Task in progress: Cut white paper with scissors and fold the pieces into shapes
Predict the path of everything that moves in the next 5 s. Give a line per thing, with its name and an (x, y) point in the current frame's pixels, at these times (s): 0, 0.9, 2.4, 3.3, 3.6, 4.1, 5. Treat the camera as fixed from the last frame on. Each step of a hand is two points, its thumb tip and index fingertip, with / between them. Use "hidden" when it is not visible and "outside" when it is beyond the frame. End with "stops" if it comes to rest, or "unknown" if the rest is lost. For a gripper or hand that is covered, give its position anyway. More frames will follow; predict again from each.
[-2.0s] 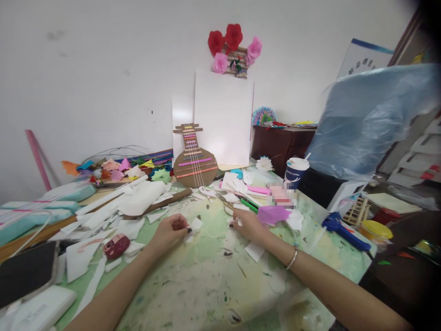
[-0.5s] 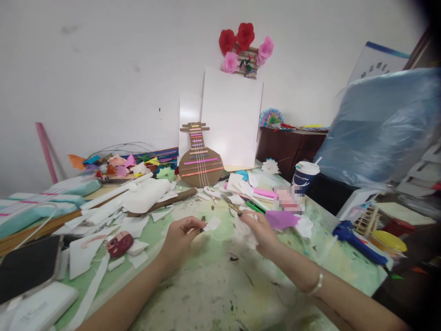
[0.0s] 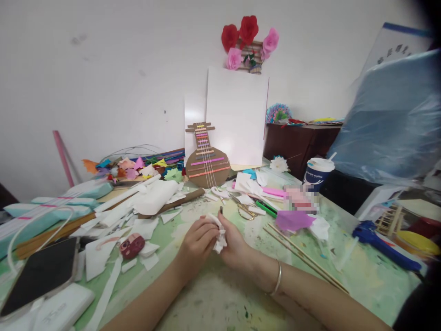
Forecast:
white paper roll: (156, 197) (156, 197) hidden (219, 238) stops
white paper scraps: (220, 242) (245, 197) (266, 185) hidden hidden hidden hidden
left hand: (216, 233)/(222, 234) (202, 225)/(212, 217) unknown

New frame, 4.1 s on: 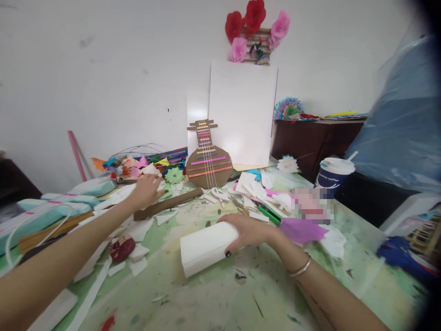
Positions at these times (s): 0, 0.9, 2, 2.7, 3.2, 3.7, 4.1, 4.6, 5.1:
white paper roll: (208, 247) (209, 247) (219, 273) (220, 272) (217, 259) (207, 220) (208, 221) (215, 214) (211, 220)
brown cardboard strip: (170, 203) hidden (134, 192) stops
right hand: (229, 255)/(217, 226) (229, 255)/(217, 226) (252, 270)/(224, 238) (251, 267)/(223, 238) (244, 257)/(224, 226) (219, 222)/(215, 207) (220, 237)/(216, 203) (215, 212)/(219, 195) (208, 233)/(213, 193)

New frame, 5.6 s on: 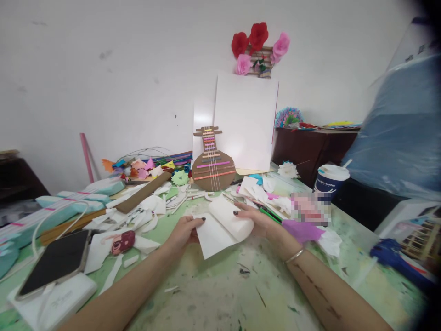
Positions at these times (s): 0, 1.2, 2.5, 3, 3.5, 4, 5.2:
white paper roll: (231, 218) (218, 213) (191, 194) stops
white paper sheet: (214, 239) hidden (214, 248) (217, 244) (208, 230) (208, 227) (207, 226)
right hand: (235, 212)/(232, 203) (225, 223)/(224, 208) (201, 200)/(200, 187) (227, 228)/(229, 226) (237, 236)/(229, 235) (232, 238)/(231, 238) (232, 235)/(232, 235)

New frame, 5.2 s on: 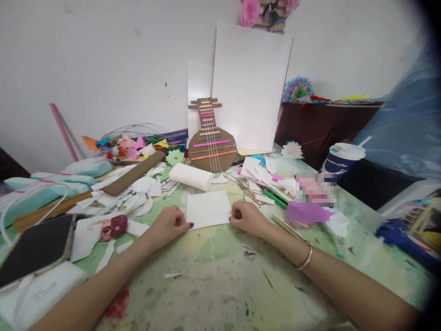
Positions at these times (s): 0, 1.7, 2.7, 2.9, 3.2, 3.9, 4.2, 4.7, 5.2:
gold scissors: (249, 193) (249, 193) (252, 185) (260, 174) (241, 196) (248, 198) stops
left hand: (190, 222)/(179, 228) (183, 231)/(179, 244) (198, 227)/(199, 227) (198, 228)/(199, 229) (198, 225)/(202, 216) (191, 222)/(195, 211) (189, 212)/(186, 197) (198, 214)/(198, 203) (202, 218)/(205, 221)
right hand: (235, 218)/(236, 218) (242, 227)/(239, 231) (252, 189)/(253, 177) (256, 181)/(257, 168) (241, 201)/(239, 193) (208, 236)/(204, 237) (208, 225)/(206, 222) (208, 217)/(207, 217) (209, 220)/(207, 221)

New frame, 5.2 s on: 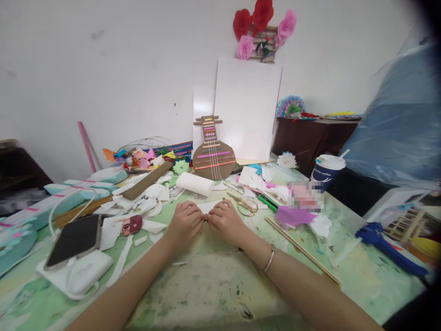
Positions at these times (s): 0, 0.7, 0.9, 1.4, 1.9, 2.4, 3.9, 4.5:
left hand: (204, 217)/(205, 220) (199, 215)/(201, 217) (202, 216)/(203, 219) (200, 211)/(200, 214) (196, 208)/(196, 211) (201, 212)/(202, 214) (190, 206)/(194, 206) (189, 202)/(189, 201)
right hand: (209, 219)/(207, 220) (213, 216)/(210, 211) (210, 217)/(209, 219) (220, 209)/(220, 213) (227, 206)/(227, 209) (216, 214)/(214, 206) (227, 206)/(226, 208) (226, 197)/(228, 200)

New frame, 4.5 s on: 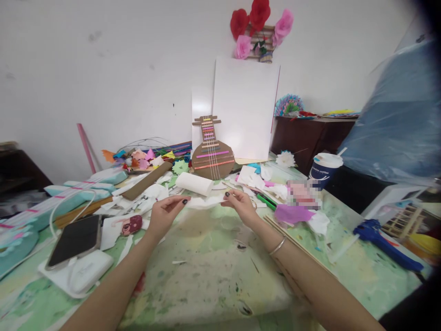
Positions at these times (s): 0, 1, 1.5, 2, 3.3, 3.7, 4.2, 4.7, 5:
gold scissors: (238, 194) (239, 200) (240, 199) (241, 205) (231, 214) stops
white paper sheet: (205, 202) (203, 206) (202, 208) stops
left hand: (188, 202)/(188, 201) (212, 220)/(210, 217) (215, 220)/(218, 220) (218, 217)/(218, 220) (216, 215)/(223, 215) (213, 217)/(224, 216) (214, 219)/(225, 216) (213, 220)/(224, 216) (210, 216)/(223, 216)
right hand: (225, 196)/(227, 199) (246, 208)/(244, 201) (245, 205)/(242, 196) (247, 212)/(239, 205) (243, 213)/(229, 211) stops

